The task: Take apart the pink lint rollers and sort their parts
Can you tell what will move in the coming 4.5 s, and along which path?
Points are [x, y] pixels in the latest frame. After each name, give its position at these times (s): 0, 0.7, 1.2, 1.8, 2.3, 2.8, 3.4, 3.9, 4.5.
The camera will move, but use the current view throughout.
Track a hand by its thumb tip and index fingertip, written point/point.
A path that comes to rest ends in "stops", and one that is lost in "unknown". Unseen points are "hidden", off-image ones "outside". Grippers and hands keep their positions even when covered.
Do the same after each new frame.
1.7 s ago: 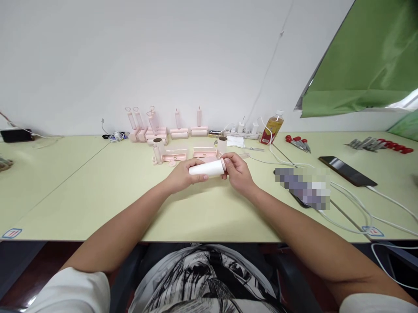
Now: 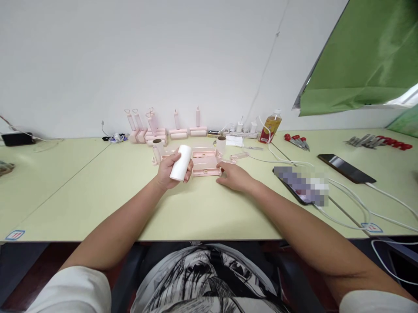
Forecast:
white lint roll: [181, 163] [196, 171] [200, 175] [200, 176] [200, 177] [205, 177] stops
pink roller frame: [207, 172] [207, 186] [206, 188] [206, 188] [205, 187] [211, 183] stops
round pink end cap: [186, 147] [201, 156] [207, 161] [207, 162] [209, 164] hidden hidden hidden hidden
left hand: [183, 154]/[191, 152] [203, 164]/[201, 157] [207, 171]/[206, 160] [206, 171]/[206, 160] [204, 176]/[207, 159] [208, 184]/[215, 167] [207, 183]/[214, 168] [207, 183]/[213, 168] [211, 187]/[211, 168]
right hand: [218, 180]/[216, 170] [212, 170]/[214, 175] [212, 169]/[213, 175] [212, 169]/[213, 175] [212, 169]/[213, 174] [210, 170]/[211, 177] [210, 172]/[215, 177] [208, 171]/[214, 176] [209, 166]/[209, 174]

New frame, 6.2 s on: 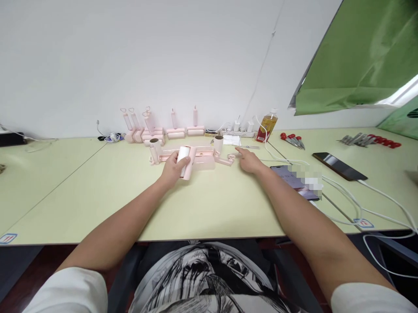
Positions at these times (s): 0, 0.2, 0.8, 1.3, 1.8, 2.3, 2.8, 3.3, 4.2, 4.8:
white lint roll: [182, 160] [183, 160] [182, 159] [182, 159] [184, 161] [184, 180] [184, 180] [180, 189] [178, 189] [174, 189]
pink roller frame: [189, 163] [190, 163] [188, 162] [189, 163] [191, 163] [191, 180] [191, 180] [188, 191] [185, 190] [181, 189]
clear pink roller handle: [234, 156] [238, 158] [250, 144] [240, 151] [238, 155] [237, 154] [230, 154] [204, 172] [203, 163] [204, 163]
left hand: [189, 157]/[187, 155] [189, 157]/[186, 154] [188, 156]/[186, 155] [188, 156]/[186, 155] [191, 158]/[187, 155] [192, 168]/[189, 151] [192, 167]/[191, 155] [195, 175]/[198, 173] [194, 159]/[193, 171] [193, 161]/[190, 173]
right hand: [241, 161]/[236, 148] [243, 162]/[240, 155] [253, 139]/[255, 131] [241, 142]/[246, 150] [237, 157]/[237, 155] [237, 158]/[237, 157] [228, 157]/[231, 157] [207, 180]/[206, 176] [224, 157]/[227, 158] [219, 161]/[221, 161]

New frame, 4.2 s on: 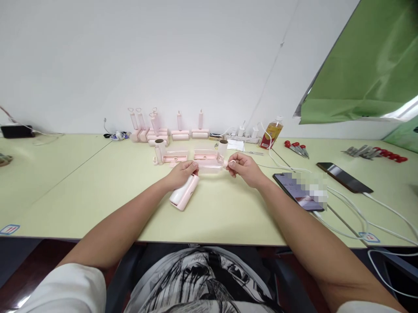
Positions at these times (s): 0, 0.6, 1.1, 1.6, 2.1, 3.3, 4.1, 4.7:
white lint roll: [180, 191] [177, 191] [173, 194] [170, 195] [170, 191] [173, 178] [174, 181] [188, 183]
pink roller frame: [188, 193] [184, 192] [180, 196] [178, 198] [176, 194] [181, 177] [182, 180] [197, 183]
clear pink roller handle: [213, 167] [210, 168] [209, 172] [209, 176] [207, 176] [200, 177] [200, 180] [208, 181]
left hand: [198, 162]/[196, 175] [197, 165]/[193, 176] [202, 173]/[192, 179] [202, 176]/[191, 181] [201, 175]/[190, 177] [187, 157]/[182, 157] [190, 160]/[183, 161] [184, 145]/[193, 156]
right hand: [228, 162]/[231, 163] [223, 166]/[225, 166] [221, 171]/[220, 170] [218, 174]/[218, 174] [215, 174]/[207, 177] [212, 181]/[207, 174] [209, 185]/[204, 177] [214, 185]/[212, 183]

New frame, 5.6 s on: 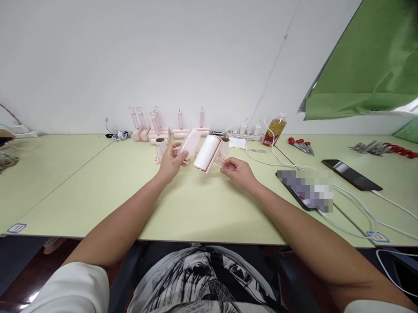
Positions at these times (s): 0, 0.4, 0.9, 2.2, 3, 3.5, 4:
white lint roll: [206, 153] [206, 153] [205, 153] [204, 154] [219, 152] [199, 126] [202, 134]
pink roller frame: [214, 156] [212, 156] [211, 156] [211, 157] [222, 152] [200, 125] [202, 133]
clear pink roller handle: [222, 161] [222, 161] [221, 161] [220, 163] [225, 158] [206, 109] [201, 120]
translucent pink roller cover: [189, 144] [197, 149] [199, 150] [203, 154] [218, 155] [198, 129] [201, 136]
left hand: [188, 153]/[183, 145] [196, 158]/[189, 145] [198, 161]/[192, 147] [195, 133]/[194, 130] [207, 162]/[210, 149] [196, 132]/[192, 124] [200, 140]/[196, 134]
right hand: [222, 170]/[224, 169] [224, 169]/[224, 168] [224, 170]/[223, 167] [219, 172]/[220, 170] [243, 146]/[240, 150] [244, 145]/[244, 142] [230, 156]/[229, 155]

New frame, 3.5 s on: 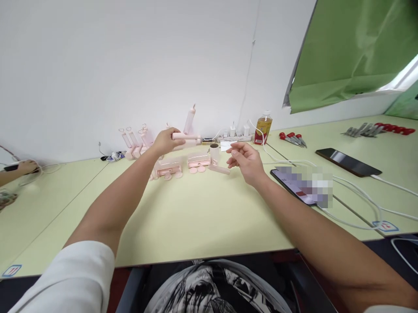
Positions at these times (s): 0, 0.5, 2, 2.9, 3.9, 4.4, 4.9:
white lint roll: [185, 137] [193, 143] stops
pink roller frame: [186, 136] [193, 141] [189, 141] stops
clear pink roller handle: [189, 120] [190, 129] stops
translucent pink roller cover: [185, 140] [193, 145] stops
white lint roll: [214, 153] [214, 153] [214, 153] [215, 151] [213, 170] [219, 160] [220, 159]
round pink end cap: [201, 169] [201, 169] [201, 169] [201, 169] [204, 180] [220, 185] [210, 183]
left hand: [184, 142]/[180, 136] [192, 149]/[188, 143] [210, 181]/[207, 172] [209, 188]/[208, 181] [209, 183]/[205, 182] [213, 184]/[212, 177] [208, 180]/[207, 183]
right hand: [230, 150]/[231, 146] [219, 162]/[219, 161] [221, 161]/[219, 149] [223, 147]/[223, 147] [216, 158]/[222, 164] [228, 148]/[232, 153] [229, 147]/[232, 152]

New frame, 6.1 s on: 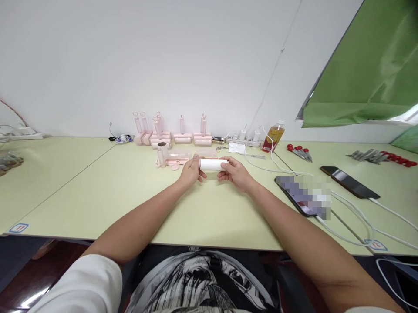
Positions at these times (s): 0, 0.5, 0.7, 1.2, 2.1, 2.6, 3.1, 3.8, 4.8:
white lint roll: [214, 164] [214, 164] [212, 168] [211, 169] [221, 164] [221, 171] [222, 170] [221, 167] [212, 172]
round pink end cap: [200, 164] [200, 164] [198, 170] [198, 171] [211, 158] [214, 162] [220, 158] [233, 160] [227, 171]
left hand: [198, 152]/[205, 161] [193, 150]/[205, 158] [196, 153]/[207, 161] [199, 155]/[207, 161] [188, 150]/[185, 143] [205, 170]/[216, 160] [204, 179]/[203, 176] [203, 181]/[203, 180] [193, 153]/[208, 168]
right hand: [220, 164]/[220, 161] [220, 164]/[221, 160] [220, 167]/[219, 162] [218, 169]/[217, 162] [219, 169]/[217, 164] [219, 174]/[215, 164] [219, 171]/[220, 159] [222, 165]/[227, 160] [216, 175]/[219, 168]

